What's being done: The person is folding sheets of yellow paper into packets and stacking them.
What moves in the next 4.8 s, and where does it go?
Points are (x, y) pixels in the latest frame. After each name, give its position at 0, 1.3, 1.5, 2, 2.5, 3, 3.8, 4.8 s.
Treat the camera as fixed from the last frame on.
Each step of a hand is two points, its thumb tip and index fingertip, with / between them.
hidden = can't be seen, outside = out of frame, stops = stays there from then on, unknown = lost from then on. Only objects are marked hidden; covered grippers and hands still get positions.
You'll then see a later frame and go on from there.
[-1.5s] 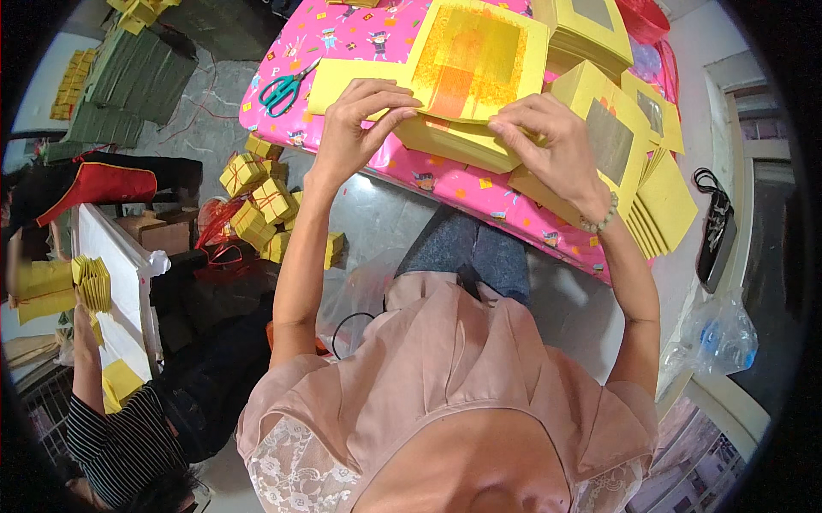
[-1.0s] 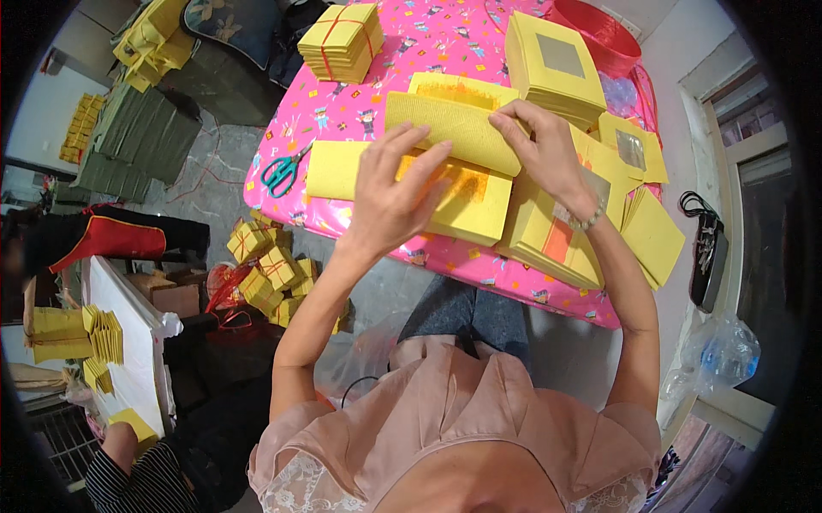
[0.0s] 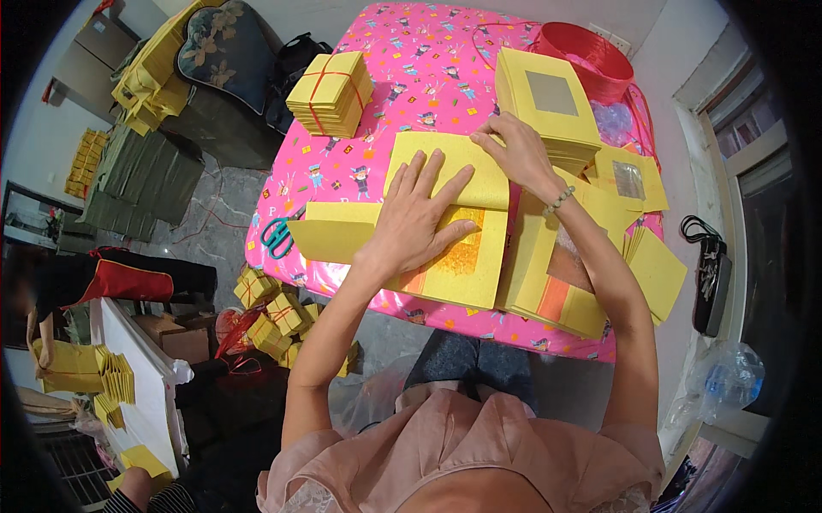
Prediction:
yellow paper sheet with gold foil: (452, 168) (455, 171) (455, 172) (456, 171) (454, 176) (451, 171) (431, 208) (441, 199)
left hand: (473, 225)/(468, 169) (472, 234)/(468, 173) (471, 237)/(469, 175) (467, 242)/(461, 176) (446, 241)/(446, 184) (437, 217)/(432, 177) (401, 226)/(429, 212) (355, 248)/(347, 237)
right hand: (474, 137)/(484, 137) (471, 248)/(475, 199) (467, 258)/(474, 202) (473, 258)/(475, 201) (473, 251)/(470, 200) (473, 209)/(472, 188) (480, 171)/(468, 170) (485, 181)/(486, 175)

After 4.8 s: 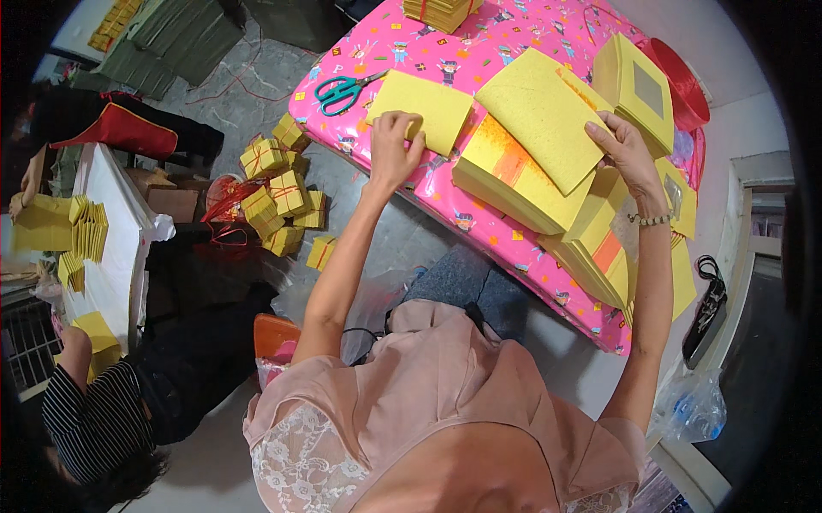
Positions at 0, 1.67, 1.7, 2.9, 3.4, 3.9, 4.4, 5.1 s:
yellow paper sheet with gold foil: (542, 118) (425, 111) (424, 112) (419, 109) (425, 108) (424, 100) stops
yellow paper sheet with gold foil: (511, 167) (511, 167) (511, 167) (511, 167) (538, 126) (540, 122) (539, 123) (546, 115)
left hand: (418, 133)/(415, 120) (425, 148)/(408, 119) (425, 149)/(410, 120) (425, 138)/(416, 104) (428, 120)/(422, 96) (482, 161)/(488, 145) (484, 160)/(487, 150) (493, 147)/(489, 131)
right hand: (585, 123)/(579, 120) (465, 107)/(463, 103) (463, 108)/(461, 104) (538, 215)/(554, 195) (548, 199)/(548, 197) (552, 191)/(549, 189) (551, 191)/(550, 191) (554, 191)/(563, 182)

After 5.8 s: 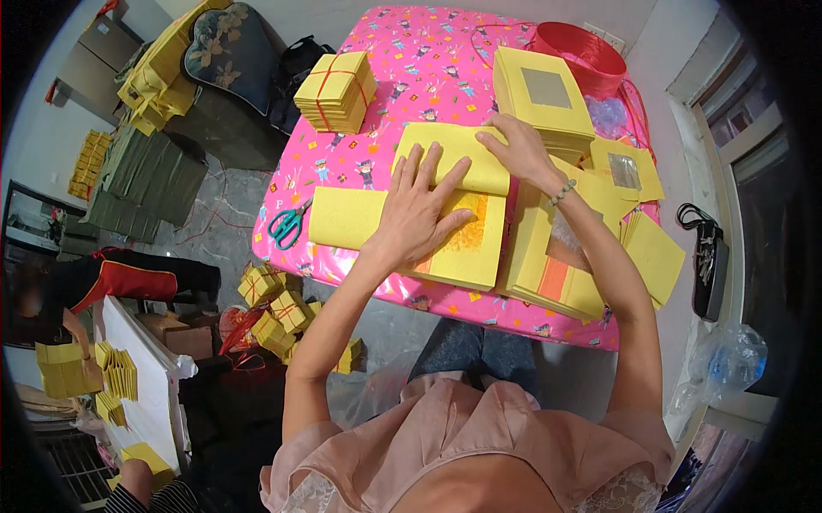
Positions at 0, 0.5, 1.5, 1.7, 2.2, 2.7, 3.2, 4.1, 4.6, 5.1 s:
right hand: (478, 136)/(488, 127) (480, 133)/(490, 123) (458, 136)/(458, 121) (474, 153)/(470, 132) (476, 224)/(474, 180) (475, 208)/(470, 171) (483, 186)/(500, 201) (485, 190)/(506, 201) (480, 235)/(471, 189) (484, 206)/(474, 172)

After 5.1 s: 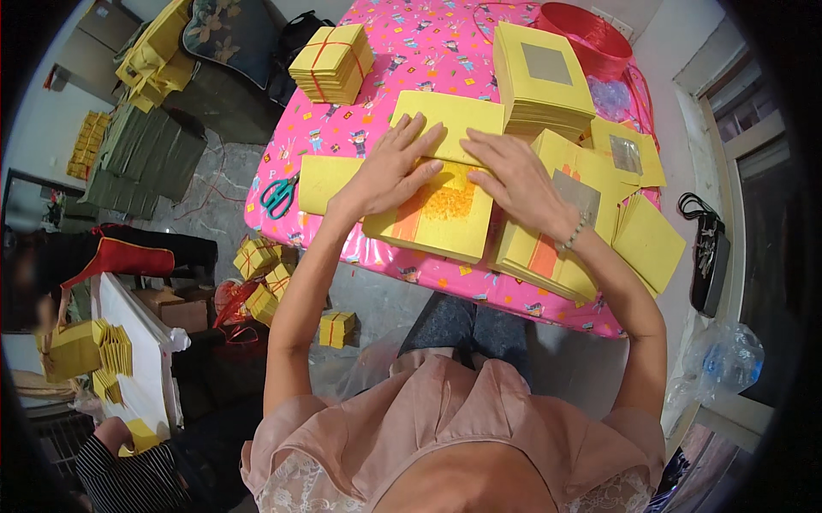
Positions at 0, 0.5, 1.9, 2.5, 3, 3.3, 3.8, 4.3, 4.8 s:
yellow paper sheet with gold foil: (447, 128) (430, 129) (349, 186) (348, 189) (337, 185) stops
yellow paper sheet with gold foil: (441, 205) (441, 205) (441, 205) (431, 169) (439, 163) (436, 165) (443, 137) (449, 129) (448, 132)
left hand: (438, 167)/(439, 125) (427, 138)/(424, 139) (343, 202)/(296, 192) (373, 203)/(350, 176) (379, 219)/(378, 195) (394, 221)/(394, 207) (415, 180)/(409, 140) (460, 183)/(458, 129) (460, 181)/(458, 132)
right hand: (476, 178)/(466, 143) (460, 171)/(456, 151) (468, 236)/(469, 210) (461, 240)/(464, 234) (464, 229)/(464, 226) (458, 233)/(460, 226) (479, 131)/(487, 126) (476, 105)/(487, 96) (455, 111)/(457, 98)

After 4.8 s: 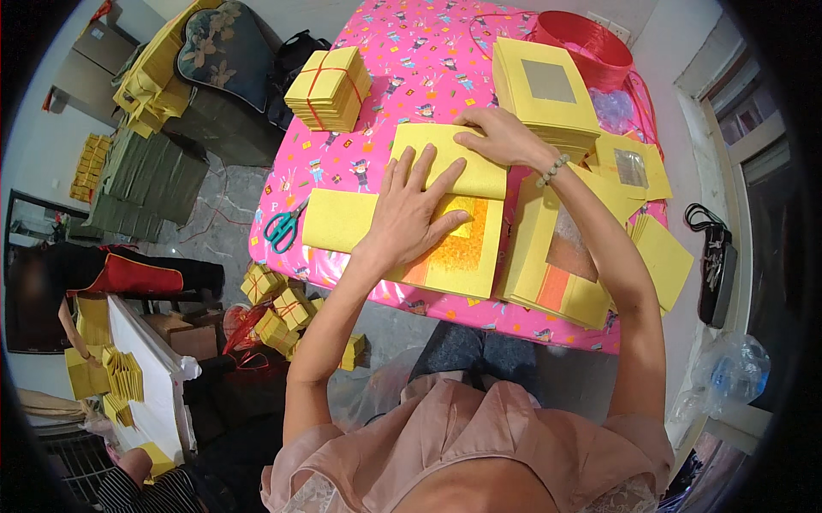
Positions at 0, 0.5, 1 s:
right hand: (457, 138)/(458, 123) (454, 141)/(454, 122) (475, 226)/(473, 178)

